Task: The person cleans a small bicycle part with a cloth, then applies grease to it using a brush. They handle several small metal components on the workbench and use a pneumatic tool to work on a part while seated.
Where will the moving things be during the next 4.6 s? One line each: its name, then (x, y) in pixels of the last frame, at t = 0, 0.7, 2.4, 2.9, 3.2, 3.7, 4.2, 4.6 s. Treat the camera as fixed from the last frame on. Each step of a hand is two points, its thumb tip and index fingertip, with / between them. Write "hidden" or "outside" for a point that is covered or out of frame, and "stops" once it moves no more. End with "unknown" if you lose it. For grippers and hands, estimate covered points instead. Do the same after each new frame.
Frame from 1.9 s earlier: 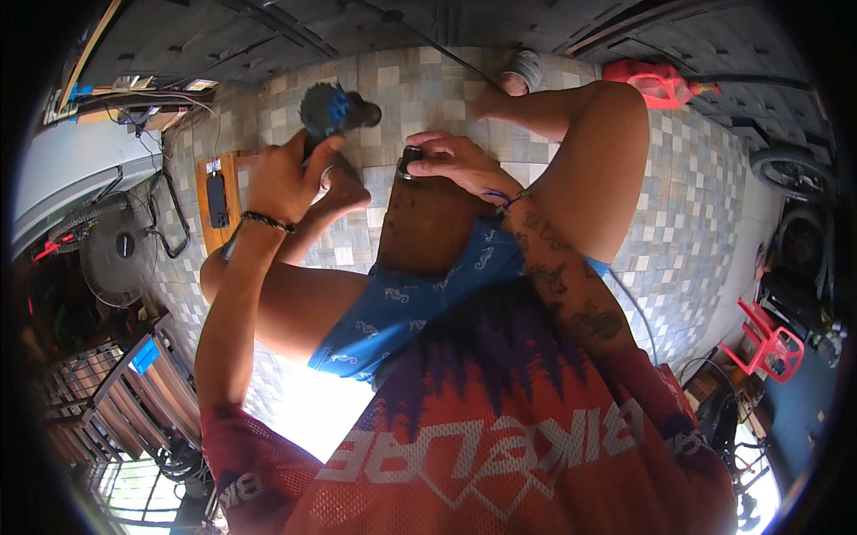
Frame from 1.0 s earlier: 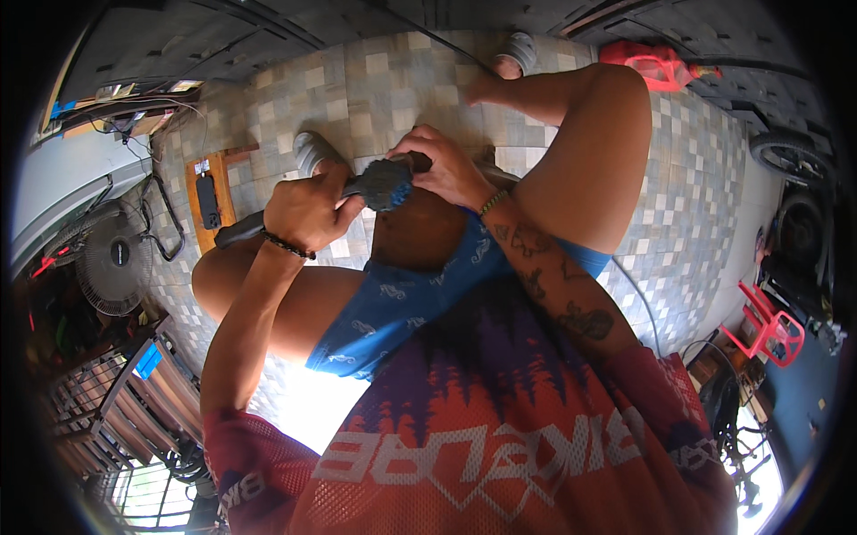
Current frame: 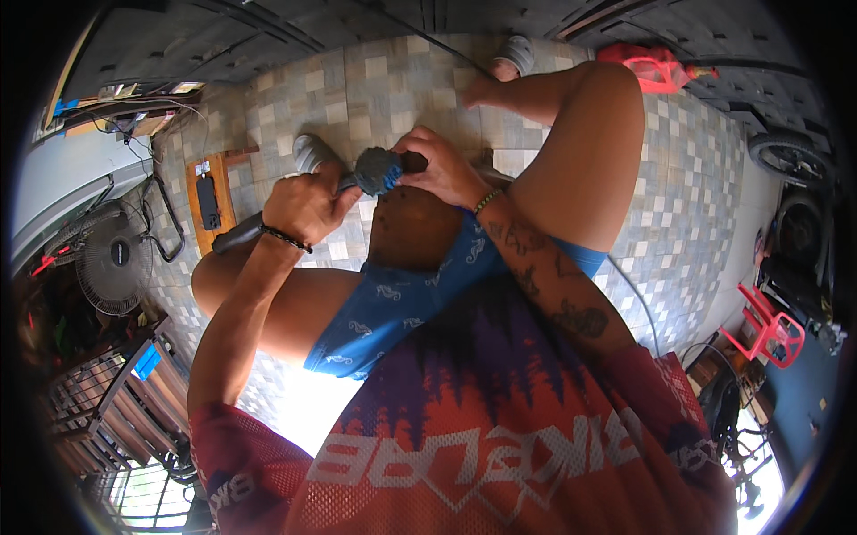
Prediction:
hammer with blue-wrapped head: (352, 179) (285, 126) (358, 199) (339, 171) (317, 167) (286, 162) (231, 193) (203, 214)
small black cylindrical hub part: (418, 162) (388, 167) (417, 173) (415, 166) (410, 169) (381, 173) (393, 177) (401, 179)
left hand: (357, 191)/(332, 177) (306, 135)/(284, 148) (362, 206)/(335, 198) (352, 185)/(323, 180) (329, 180)/(304, 172) (301, 165)/(282, 176) (235, 200)/(213, 208) (226, 217)/(219, 217)
right hand: (396, 183)/(390, 156) (396, 166)/(389, 147) (397, 189)/(390, 160) (400, 180)/(391, 153) (394, 187)/(389, 155) (389, 154)/(381, 155) (394, 176)/(400, 166) (393, 188)/(376, 157)

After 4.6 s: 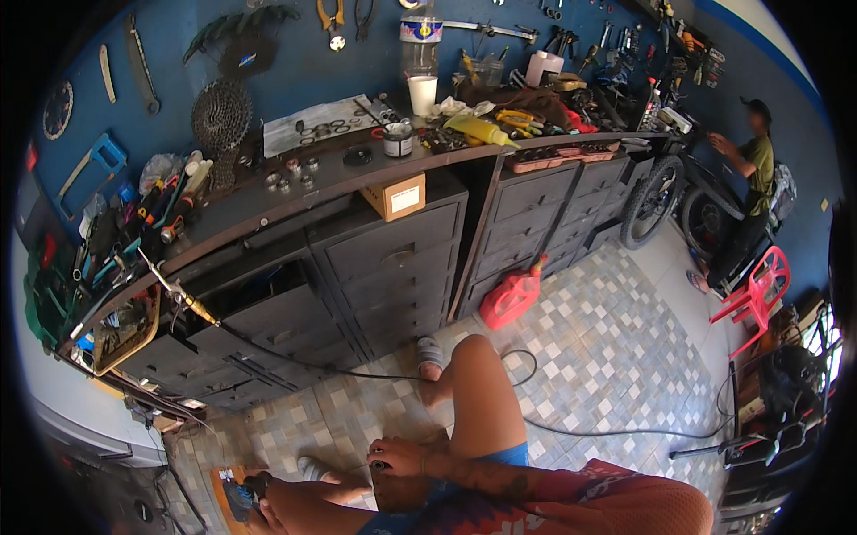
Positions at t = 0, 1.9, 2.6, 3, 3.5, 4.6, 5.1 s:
hammer with blue-wrapped head: (249, 500) (273, 534) (268, 507) (286, 495) (297, 475) (366, 505) (377, 515)
long metal punch rod: hidden hidden (412, 437) (399, 471) (441, 448) (429, 471) (420, 478)
small black cylindrical hub part: (380, 465) hidden (402, 464) stops
left hand: (269, 503)/(261, 505) outside (275, 510)/(293, 520) (296, 499)/(305, 504) (309, 483)/(306, 497) (369, 510)/(352, 501) (379, 520)/(359, 502)
right hand: (383, 477)/(363, 461) (516, 140)/(515, 134) (401, 451)/(397, 444) (408, 471)/(402, 456) (422, 461)/(419, 456) (416, 472)/(408, 465) (408, 477)/(403, 469)

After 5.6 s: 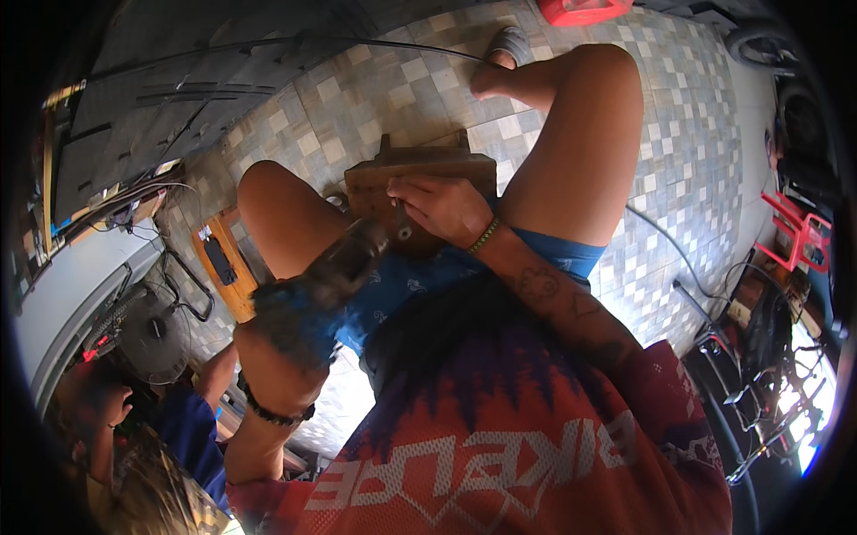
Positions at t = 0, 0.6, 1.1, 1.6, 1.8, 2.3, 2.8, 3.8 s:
hammer with blue-wrapped head: (311, 301) (261, 285) (279, 283) (275, 282) (319, 307) (409, 339) (412, 322) (408, 296)
long metal punch rod: (400, 221) (463, 138) (456, 175) (430, 202) (418, 202) (418, 205) (418, 203) (435, 206)
left hand: (322, 312)/(312, 288) (270, 294)/(285, 305) (289, 294)/(301, 304) (289, 295)/(299, 299) (330, 319)/(307, 300) (417, 363)/(366, 322) (413, 327)/(365, 314) (414, 314)/(373, 312)
right hand: (402, 203)/(391, 188) (442, 168)/(442, 155) (454, 191)/(442, 169) (409, 211)/(408, 196) (399, 213)/(401, 197) (400, 212)/(398, 197) (403, 210)/(397, 197) (421, 210)/(414, 200)

